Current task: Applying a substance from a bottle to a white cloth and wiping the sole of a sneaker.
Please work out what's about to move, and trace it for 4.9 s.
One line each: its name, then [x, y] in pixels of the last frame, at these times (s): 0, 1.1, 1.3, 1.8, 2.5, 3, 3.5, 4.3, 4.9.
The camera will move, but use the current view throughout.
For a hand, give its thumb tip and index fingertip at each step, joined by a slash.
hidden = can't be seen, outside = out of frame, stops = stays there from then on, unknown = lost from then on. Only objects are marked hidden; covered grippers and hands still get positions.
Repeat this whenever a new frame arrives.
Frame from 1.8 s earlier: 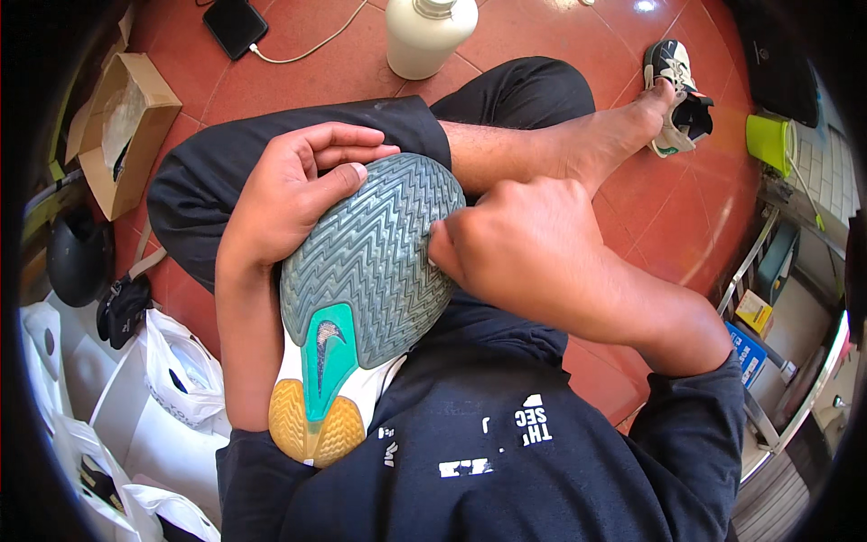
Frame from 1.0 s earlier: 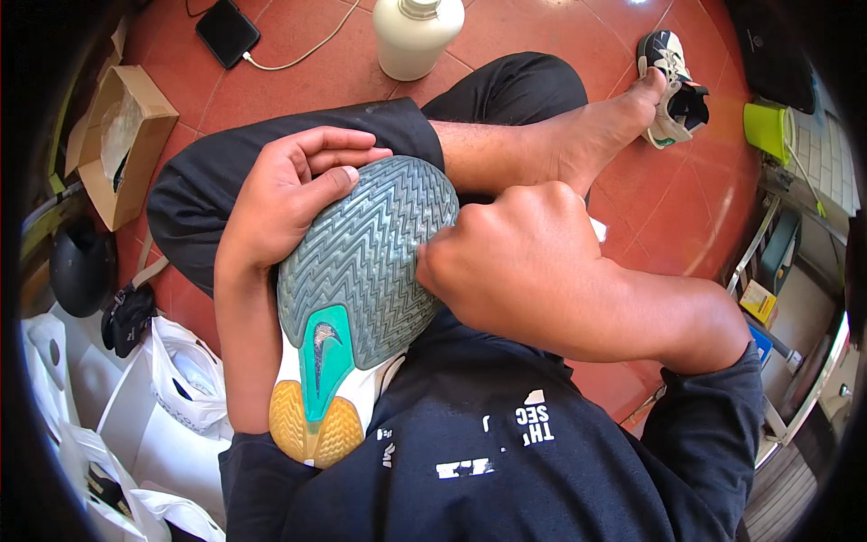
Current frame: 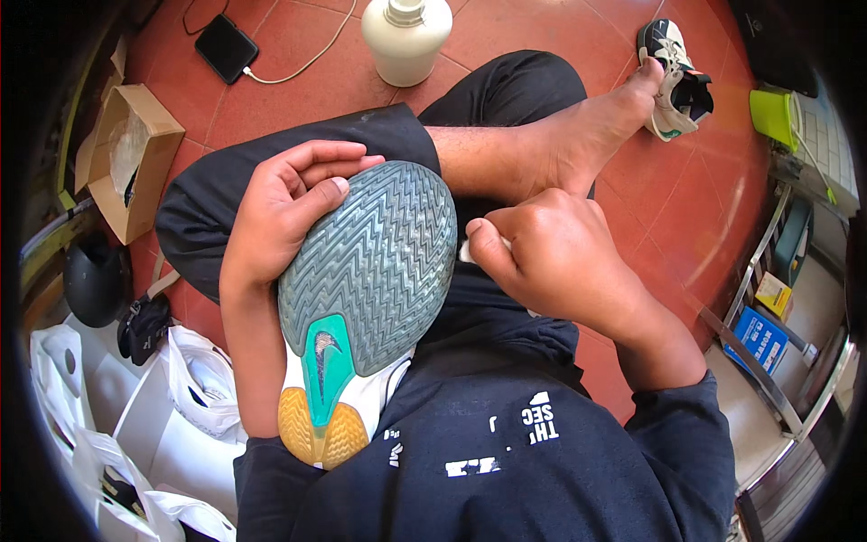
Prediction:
sneaker with grey, teal and amber sole: [358, 306] [356, 306] [353, 306] [354, 307] [357, 305] [356, 306] [361, 306] [355, 306] [375, 295]
white cloth: [467, 252] [482, 249] [454, 265] [438, 273] [503, 239] [442, 273] [614, 256] [576, 202] [538, 216]
left hand: [345, 184]/[365, 150] [343, 183]/[364, 150] [342, 185]/[360, 149] [346, 183]/[364, 147] [346, 184]/[365, 150] [350, 182]/[366, 146] [358, 182]/[373, 146] [342, 185]/[359, 147] [407, 315]/[410, 208]
right hand: [477, 230]/[508, 250] [489, 228]/[493, 250] [464, 242]/[483, 261] [454, 250]/[484, 269] [510, 213]/[518, 243] [467, 242]/[471, 214] [469, 246]/[481, 224] [584, 159]/[577, 165] [544, 174]/[538, 186]

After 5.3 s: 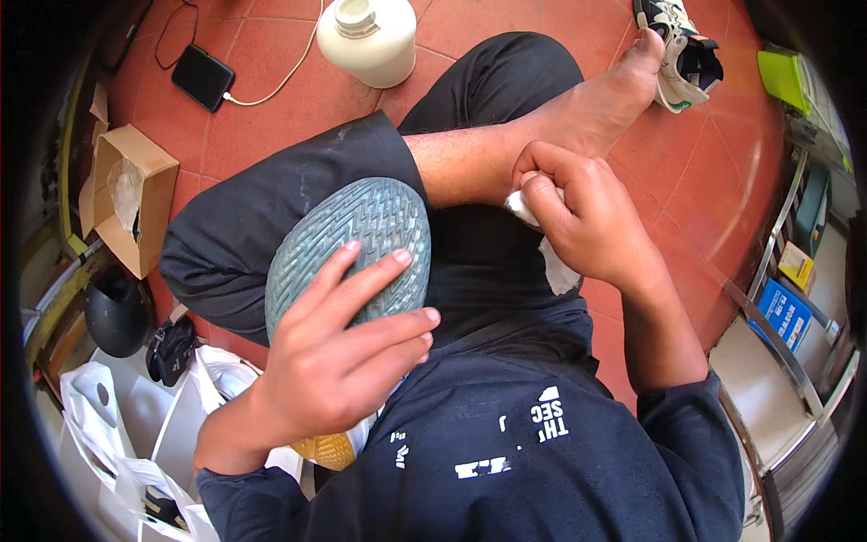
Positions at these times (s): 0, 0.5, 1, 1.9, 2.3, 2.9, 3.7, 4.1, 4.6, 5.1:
sneaker with grey, teal and amber sole: [345, 291] [328, 315] [328, 315] [355, 317] stops
white cloth: [531, 217] [526, 213] [513, 232] [484, 275] [482, 283] hidden hidden hidden hidden [447, 206]
left hand: [411, 352]/[414, 336] [187, 310]/[173, 299] [162, 297]/[194, 293] [322, 243]/[319, 190] [323, 241]/[323, 187] [330, 237]/[327, 186] [330, 235]/[323, 188] [329, 236]/[321, 186] [327, 233]/[319, 185] [326, 232]/[316, 182]

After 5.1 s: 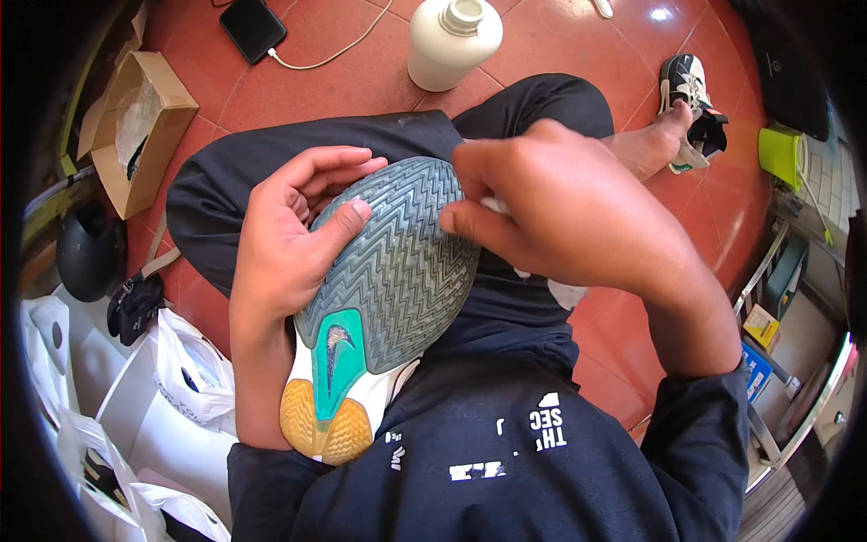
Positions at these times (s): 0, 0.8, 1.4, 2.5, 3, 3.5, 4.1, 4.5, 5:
right hand: [462, 219]/[484, 200] [467, 249]/[473, 233] [457, 265]/[470, 232] [468, 249]/[478, 230] [472, 240]/[477, 228] [476, 256]/[482, 245] [478, 252]/[481, 239] [478, 258]/[483, 246] [481, 268]/[489, 255]

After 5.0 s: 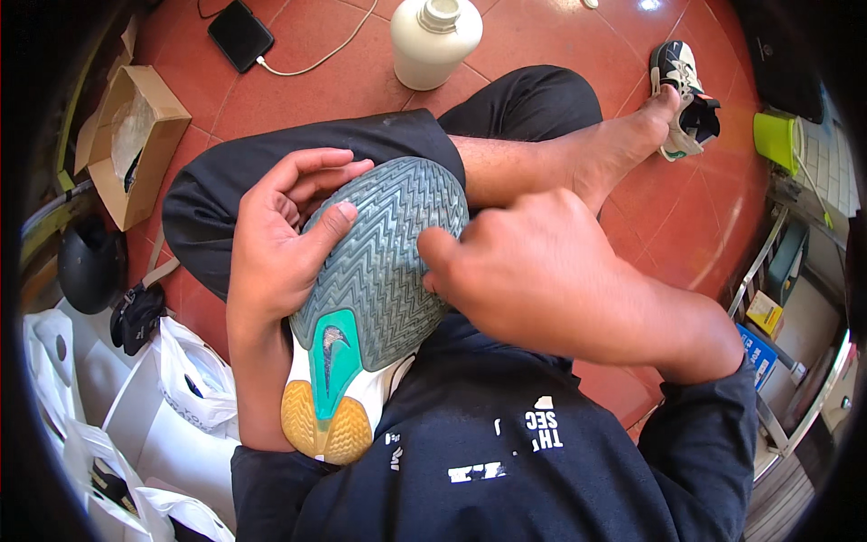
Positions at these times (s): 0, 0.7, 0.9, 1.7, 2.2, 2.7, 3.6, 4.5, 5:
white cloth: hidden hidden hidden [540, 241] [486, 252] hidden hidden hidden [549, 273]
right hand: [469, 264]/[478, 250] [471, 270]/[478, 256] [452, 276]/[478, 256] [498, 240]/[526, 232] [456, 254]/[481, 234] [458, 232]/[465, 218] [456, 216]/[464, 203] [459, 222]/[466, 210] [459, 215]/[465, 202]

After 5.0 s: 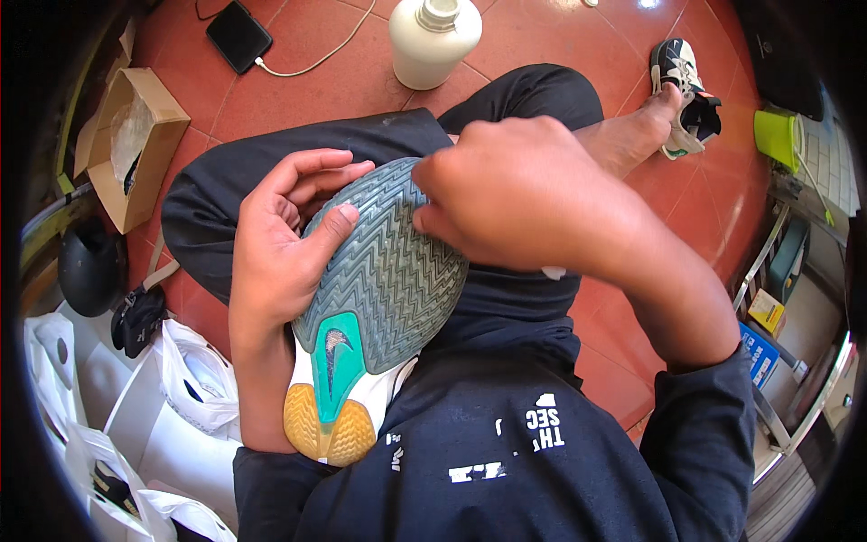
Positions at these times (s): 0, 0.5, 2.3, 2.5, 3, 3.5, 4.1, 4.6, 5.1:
sneaker with grey, teal and amber sole: hidden hidden hidden hidden hidden [374, 297] [398, 266] [382, 281] [371, 289]
white cloth: [553, 272] [557, 265] hidden hidden hidden [521, 123] [501, 153] hidden hidden
right hand: [462, 214]/[467, 201] [467, 207]/[471, 200] [456, 194]/[464, 190] [447, 207]/[455, 191] [451, 216]/[458, 208] [465, 97]/[492, 93] [470, 149]/[491, 140] [465, 212]/[477, 195] [471, 215]/[474, 196]

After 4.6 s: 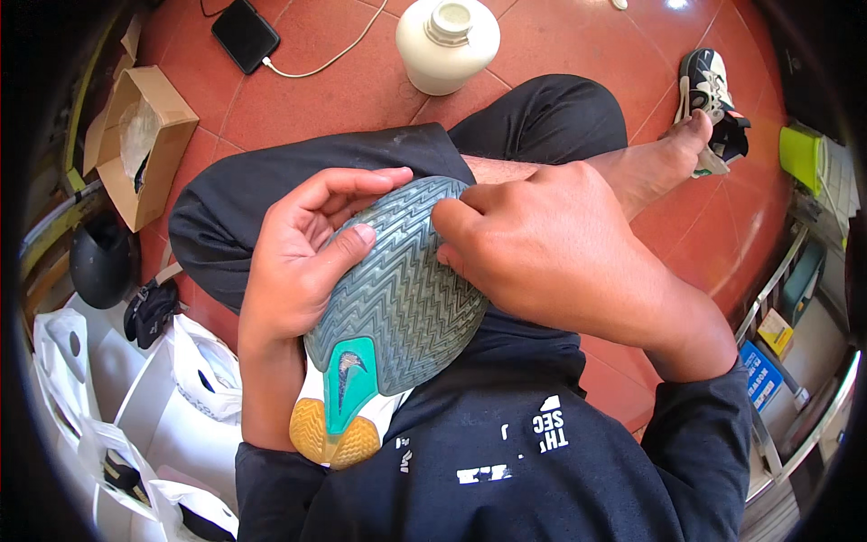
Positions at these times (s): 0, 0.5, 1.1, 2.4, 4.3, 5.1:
white cloth: hidden hidden hidden [480, 250] hidden [539, 194]
right hand: [472, 247]/[485, 230] [477, 252]/[482, 232] [470, 263]/[483, 243] [452, 251]/[480, 227] [458, 256]/[471, 245] [482, 168]/[509, 160]

